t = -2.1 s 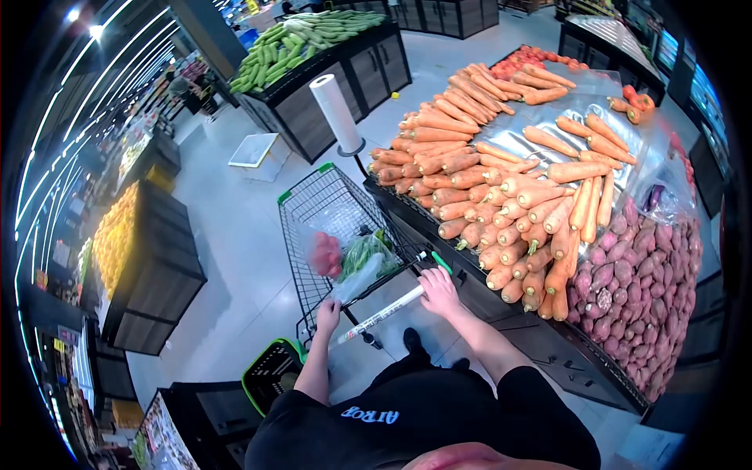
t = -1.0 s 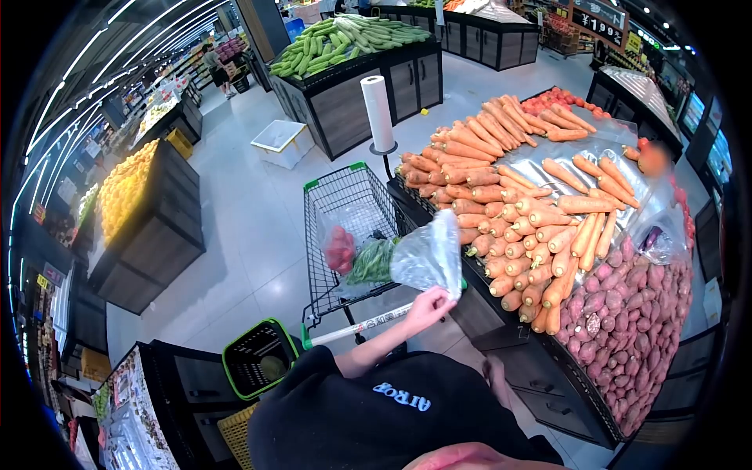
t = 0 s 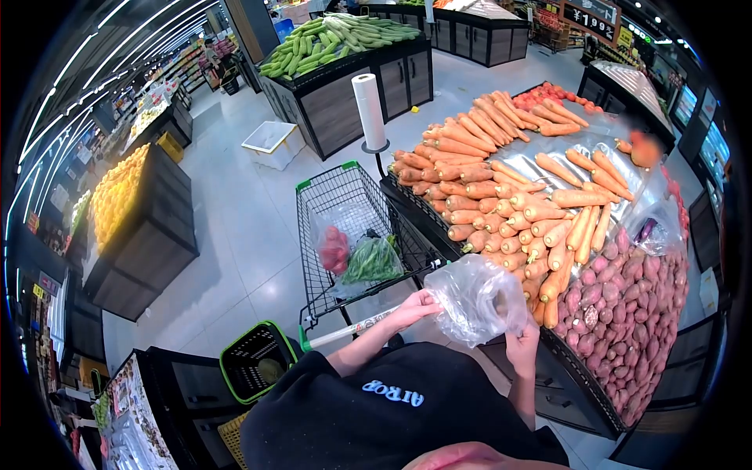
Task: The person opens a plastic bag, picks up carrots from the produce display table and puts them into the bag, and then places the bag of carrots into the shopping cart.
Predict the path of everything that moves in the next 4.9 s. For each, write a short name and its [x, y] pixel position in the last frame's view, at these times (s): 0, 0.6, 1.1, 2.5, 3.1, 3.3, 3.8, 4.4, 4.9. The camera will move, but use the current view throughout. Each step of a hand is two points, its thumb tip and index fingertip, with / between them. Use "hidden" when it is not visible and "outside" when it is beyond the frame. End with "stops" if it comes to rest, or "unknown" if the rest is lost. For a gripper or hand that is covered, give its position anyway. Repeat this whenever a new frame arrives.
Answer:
clear plastic bag: [475, 298] [465, 295] [491, 298] [540, 333] [550, 322] [537, 325] [512, 313] [452, 310] [493, 314]
left hand: [441, 305]/[445, 298] [424, 269]/[421, 264] [469, 319]/[477, 313] [479, 348]/[482, 331] [500, 329]/[504, 293] [482, 310]/[476, 308] [453, 315]/[441, 313] [426, 285]/[433, 252] [437, 322]/[453, 320]
right hand: [507, 323]/[505, 318] [492, 333]/[496, 326] [478, 323]/[474, 320] [568, 307]/[608, 296] [511, 330]/[567, 306] [475, 344]/[515, 311] [528, 304]/[573, 295] [469, 343]/[473, 326] [536, 288]/[521, 272]

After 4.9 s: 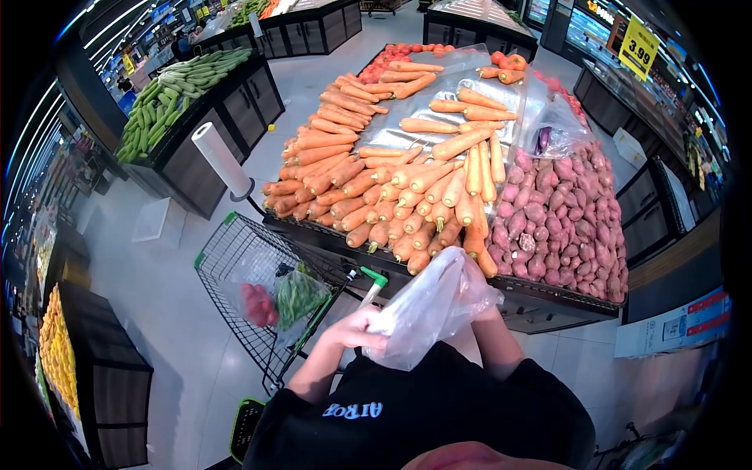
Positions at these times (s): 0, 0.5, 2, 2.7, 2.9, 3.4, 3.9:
clear plastic bag: [429, 308] [408, 317] [328, 263] [351, 168] [367, 140] [366, 159] [365, 163]
left hand: [379, 347]/[393, 333] [352, 266]/[364, 265] [270, 252]/[281, 250] [290, 287]/[298, 288] [304, 297]/[311, 299] [333, 275]/[333, 274] [342, 176]/[327, 164]
right hand: [457, 267]/[434, 258] [443, 356]/[426, 347] [391, 257]/[373, 244] [333, 192]/[340, 185] [332, 178]/[336, 169] [339, 203]/[341, 179] [359, 236]/[361, 230]

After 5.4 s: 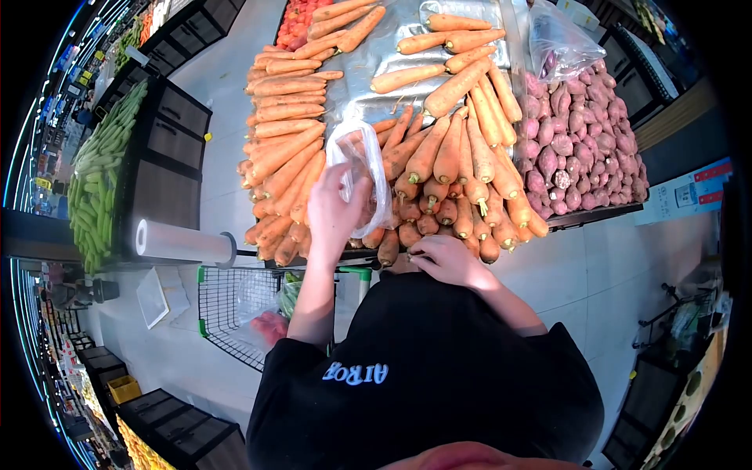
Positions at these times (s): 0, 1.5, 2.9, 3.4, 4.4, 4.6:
orange carrot: [449, 150] [449, 150] [423, 211] [399, 227] [403, 228] [405, 203]
left hand: [369, 185]/[342, 164] [328, 230]/[325, 232] [359, 232]/[355, 201] [346, 240]/[342, 223] [343, 224]/[312, 209] [358, 227]/[316, 204]
right hand: [415, 263]/[413, 251] [410, 222]/[412, 219] [497, 203]/[482, 178] [457, 235]/[451, 196] [437, 239]/[423, 217] [426, 216]/[421, 194]

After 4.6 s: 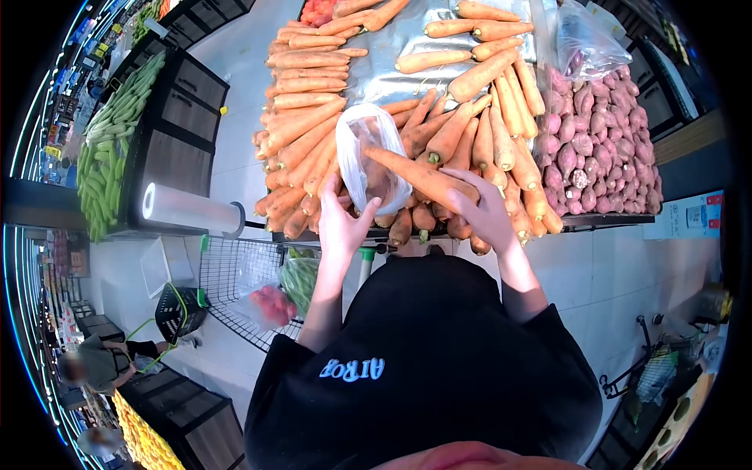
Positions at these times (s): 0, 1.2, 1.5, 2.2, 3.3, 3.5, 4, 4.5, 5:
clear plastic bag: [372, 159] [377, 138] [377, 138] [377, 138] [377, 138] [371, 145] [368, 139] [371, 145] [368, 145]
orange carrot: [425, 180] [381, 140] stops
orange carrot: [449, 134] [457, 127] [460, 126] [462, 164] [422, 200] [440, 178] [384, 136] [369, 146] [369, 146]
left hand: [373, 202]/[331, 176] [343, 201]/[336, 189] [345, 207]/[345, 200] [396, 193]/[381, 154] [380, 189]/[378, 191] [351, 168]/[335, 156] [345, 148]/[337, 130] [335, 171]/[330, 158] [366, 260]/[362, 273]
right hand: [446, 195]/[441, 173] [427, 163]/[433, 136] [433, 158]/[440, 132] [544, 169]/[517, 153] [458, 228]/[454, 187] [471, 197]/[470, 174] [386, 159]/[397, 130] [401, 207]/[400, 188] [496, 148]/[507, 135]

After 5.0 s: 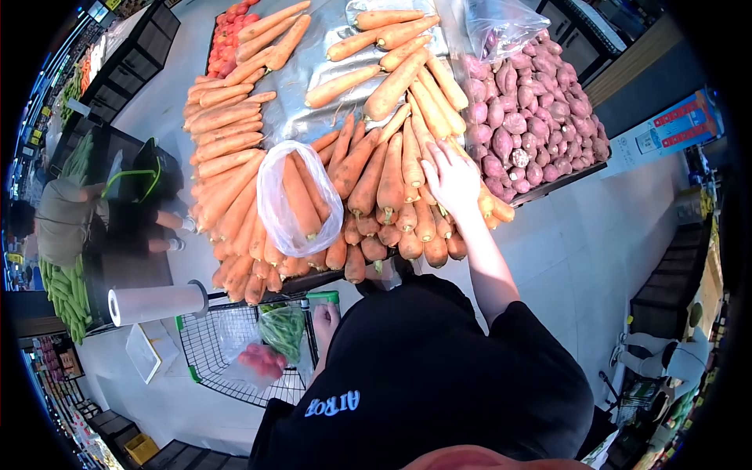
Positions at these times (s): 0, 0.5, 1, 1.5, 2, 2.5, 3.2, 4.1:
orange carrot: [411, 155] [411, 155] [432, 160] [446, 157] [441, 203] [409, 251] [413, 248] [334, 186]
wire shopping cart with green trim: [244, 350] [249, 351] [274, 362] [281, 356] stops
left hand: [332, 302]/[332, 315] [347, 299]/[338, 311] [358, 294]/[350, 307] [370, 287]/[362, 300] [381, 290]/[370, 273] [367, 273]/[343, 254] [373, 269]/[347, 250] [356, 252]/[329, 231]
right hand: [425, 163]/[433, 144] [423, 162]/[433, 144] [429, 176]/[427, 148] [435, 170]/[438, 143] [481, 191]/[461, 175] [443, 247]/[427, 214] [446, 210]/[430, 234] [333, 205]/[332, 177]

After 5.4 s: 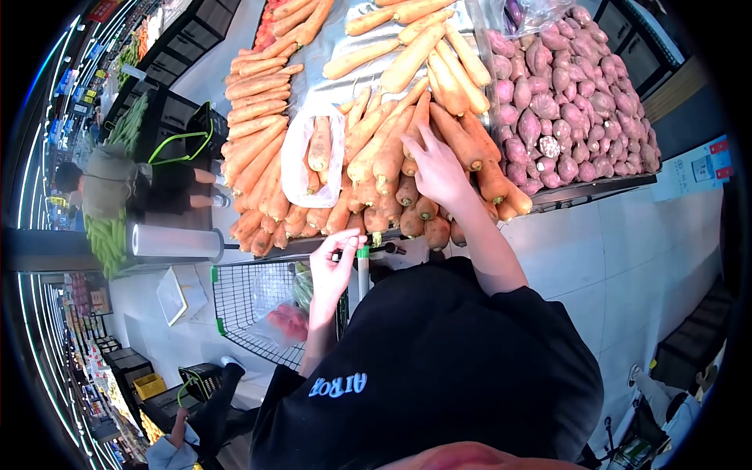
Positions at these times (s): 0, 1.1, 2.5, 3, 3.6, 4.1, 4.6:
clear plastic bag: [313, 155] [313, 155] [313, 155] [312, 158] [300, 148] stops
orange carrot: [417, 123] [355, 211] [372, 215] [382, 144] [294, 148] stops
left hand: [355, 241]/[355, 230] [317, 231]/[298, 209] [348, 238]/[318, 219] [296, 159]/[269, 144] [268, 129]/[263, 115] [258, 142]/[255, 129] [346, 265]/[353, 280]
right hand: [421, 165]/[404, 135] [413, 218]/[399, 185] [415, 202]/[407, 202] [402, 154]/[411, 128] [300, 183]/[292, 161] [308, 186]/[302, 172] [464, 161]/[474, 138]

